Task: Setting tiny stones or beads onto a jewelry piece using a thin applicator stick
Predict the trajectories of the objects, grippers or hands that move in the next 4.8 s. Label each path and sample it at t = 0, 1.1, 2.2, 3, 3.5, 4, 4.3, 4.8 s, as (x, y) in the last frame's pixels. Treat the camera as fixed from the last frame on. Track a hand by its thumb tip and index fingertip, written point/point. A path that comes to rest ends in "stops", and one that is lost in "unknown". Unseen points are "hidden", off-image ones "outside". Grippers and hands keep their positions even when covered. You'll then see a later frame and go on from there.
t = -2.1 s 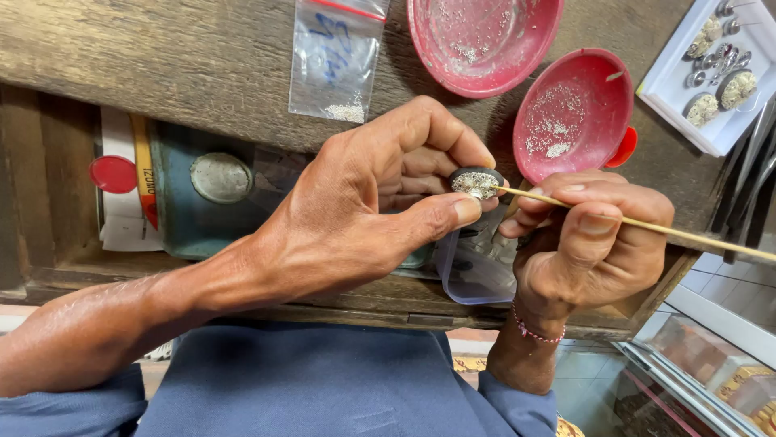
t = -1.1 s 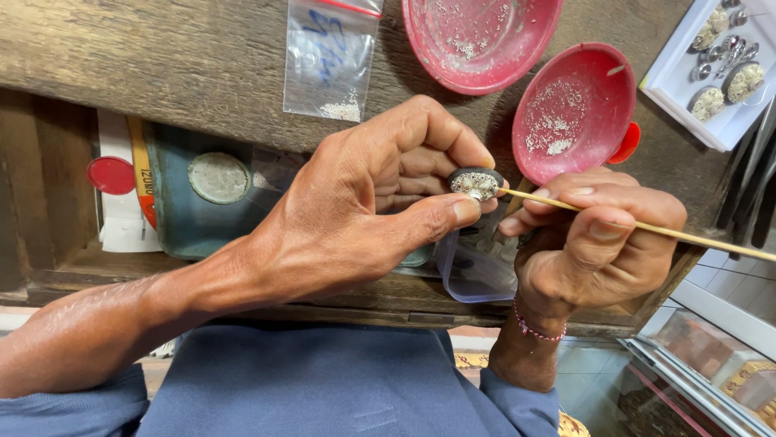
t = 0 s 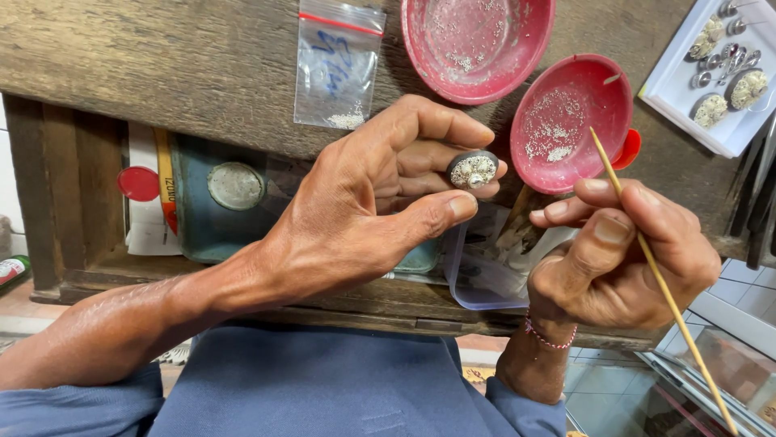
oval silver jewelry piece on a dark base: (473, 170) (470, 172) (459, 162) (463, 158) (479, 160) (485, 164) stops
thin wooden applicator stick: (661, 279) (661, 278) (649, 265) (694, 260) outside outside (775, 221) outside
left hand: (472, 207)/(485, 144) (471, 196)/(487, 144) (458, 199)/(469, 133) (461, 191)/(479, 131) (468, 193)/(479, 138) (470, 199)/(482, 143) (472, 199)/(482, 143) (479, 201)/(485, 142)
right hand: (627, 208)/(633, 190) (616, 198)/(618, 180) (612, 211)/(626, 190) (666, 221)/(669, 207) (745, 185)/(723, 190) (727, 166)/(700, 174) (715, 164)/(692, 172) (751, 170)/(719, 176)

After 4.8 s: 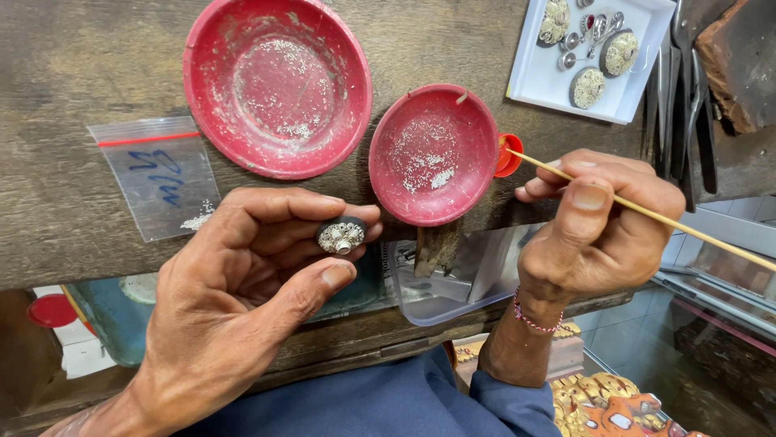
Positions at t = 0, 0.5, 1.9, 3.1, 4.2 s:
oval silver jewelry piece on a dark base: (342, 235) (326, 247) (323, 259) (332, 251) (333, 244)
thin wooden applicator stick: (641, 210) (534, 282) (496, 294) (557, 261) (535, 236)
left hand: (342, 276)/(332, 214) (332, 271)/(332, 222) (332, 287)/(331, 234) (339, 277)/(339, 228) (334, 267)/(348, 224)
right hand: (600, 176)/(588, 173) (523, 287)/(529, 248) (436, 269)/(433, 242) (512, 231)/(523, 207) (477, 202)/(485, 191)

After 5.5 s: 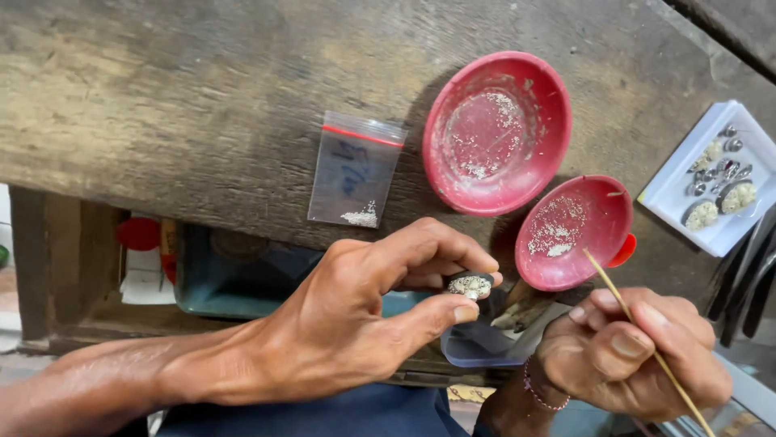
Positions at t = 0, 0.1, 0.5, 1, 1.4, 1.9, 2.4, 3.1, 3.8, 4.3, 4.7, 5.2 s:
oval silver jewelry piece on a dark base: (469, 285) (467, 285) (460, 284) (455, 284) (451, 283) (451, 282) (452, 283) (452, 284) (455, 283) (456, 284) stops
thin wooden applicator stick: (651, 346) (649, 342) (630, 320) (579, 298) (569, 294) (564, 291) (562, 291) (565, 291) (575, 290) (581, 294) (599, 298) (592, 296)
left hand: (471, 307)/(488, 268) (468, 305)/(485, 267) (457, 305)/(479, 270) (448, 305)/(473, 270) (445, 304)/(470, 266) (445, 305)/(470, 267) (445, 305)/(472, 266) (445, 305)/(473, 269) (449, 306)/(474, 271) (449, 304)/(476, 272) (455, 306)/(479, 273) (459, 307)/(481, 268)
right hand: (647, 337)/(654, 325) (641, 325)/(655, 322) (623, 311)/(649, 305) (560, 258)/(564, 255) (538, 244)/(545, 243) (533, 243)/(538, 244) (532, 244)/(538, 245) (533, 244)/(543, 243) (545, 245)/(544, 237) (549, 248)/(548, 239) (572, 247)/(565, 241) (558, 244)/(557, 239)

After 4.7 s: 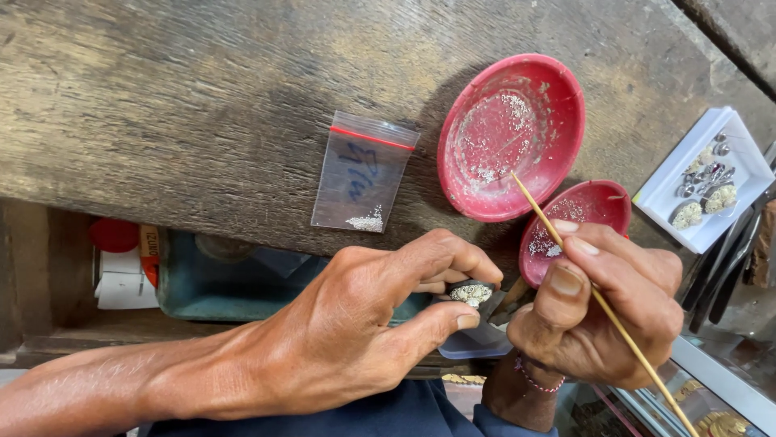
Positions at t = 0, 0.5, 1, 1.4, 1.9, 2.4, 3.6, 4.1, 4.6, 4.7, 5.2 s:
oval silver jewelry piece on a dark base: (472, 293) (473, 292) (473, 293) (475, 292) (480, 289) (487, 295) (487, 304) stops
thin wooden applicator stick: (604, 305) (598, 303) (596, 300) (597, 300) (612, 337) (640, 410) (606, 403) (607, 403) (604, 398) (603, 398) (615, 407)
left hand: (466, 315)/(492, 283) (470, 316)/(494, 277) (468, 314)/(494, 277) (470, 313)/(495, 277) (480, 310)/(501, 271) (490, 319)/(500, 279) stops
right hand: (579, 253)/(571, 247) (566, 251)/(563, 245) (566, 253)/(562, 243) (565, 250)/(560, 243) (581, 288)/(578, 276) (613, 384)/(618, 367) (570, 363)/(574, 345) (576, 363)/(582, 348) (571, 356)/(576, 342) (569, 358)/(576, 343) (586, 376)/(589, 351)

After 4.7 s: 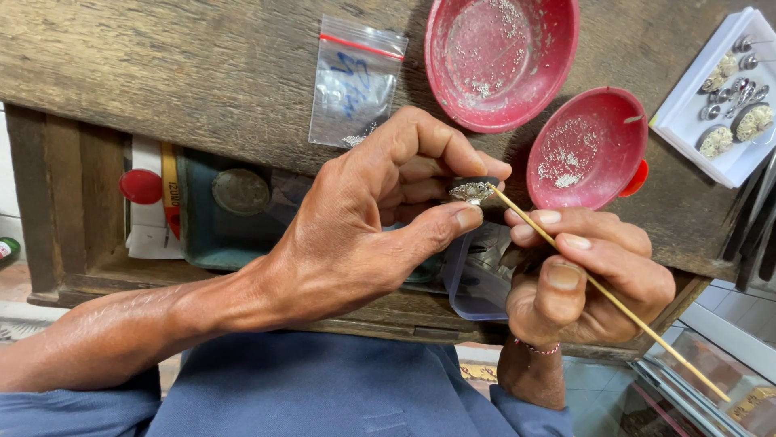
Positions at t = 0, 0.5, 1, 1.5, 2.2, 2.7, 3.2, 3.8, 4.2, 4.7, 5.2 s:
right hand: (570, 256)/(579, 245) (586, 265)/(591, 249) (584, 265)/(588, 244) (580, 261)/(583, 244) (578, 269)/(583, 252) (584, 269)/(590, 254) (583, 269)/(588, 252) (579, 267)/(584, 250) (580, 268)/(586, 251) (587, 275)/(593, 253) (584, 273)/(591, 255)

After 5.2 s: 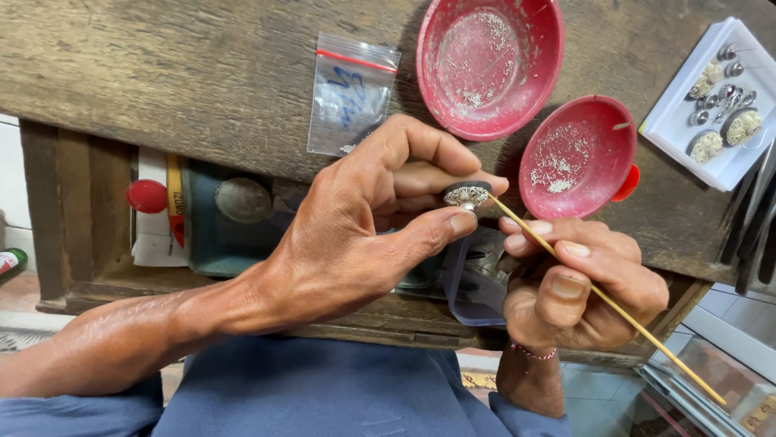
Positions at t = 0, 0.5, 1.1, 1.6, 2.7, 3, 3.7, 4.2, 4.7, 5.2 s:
oval silver jewelry piece on a dark base: (467, 194) (466, 197) (466, 196) (466, 196) (464, 196) (464, 196) (467, 195) (469, 193) (482, 196) (484, 207)
thin wooden applicator stick: (606, 299) (600, 303) (599, 300) (597, 300) (595, 299) (595, 298) (601, 300) (606, 301) outside (775, 269)
left hand: (469, 218)/(467, 174) (468, 224)/(471, 172) (465, 220)/(472, 174) (467, 221)/(474, 172) (465, 218)/(471, 172) (465, 219)/(471, 174) (469, 220)/(478, 176) (470, 221)/(477, 173) (475, 229)/(487, 177) (477, 238)/(488, 188)
right hand: (573, 270)/(580, 252) (569, 270)/(575, 256) (566, 268)/(572, 254) (564, 269)/(570, 255) (564, 271)/(573, 257) (565, 270)/(571, 255) (569, 270)/(575, 255) (578, 279)/(586, 254) (757, 293)/(741, 271) (747, 221)/(720, 220)

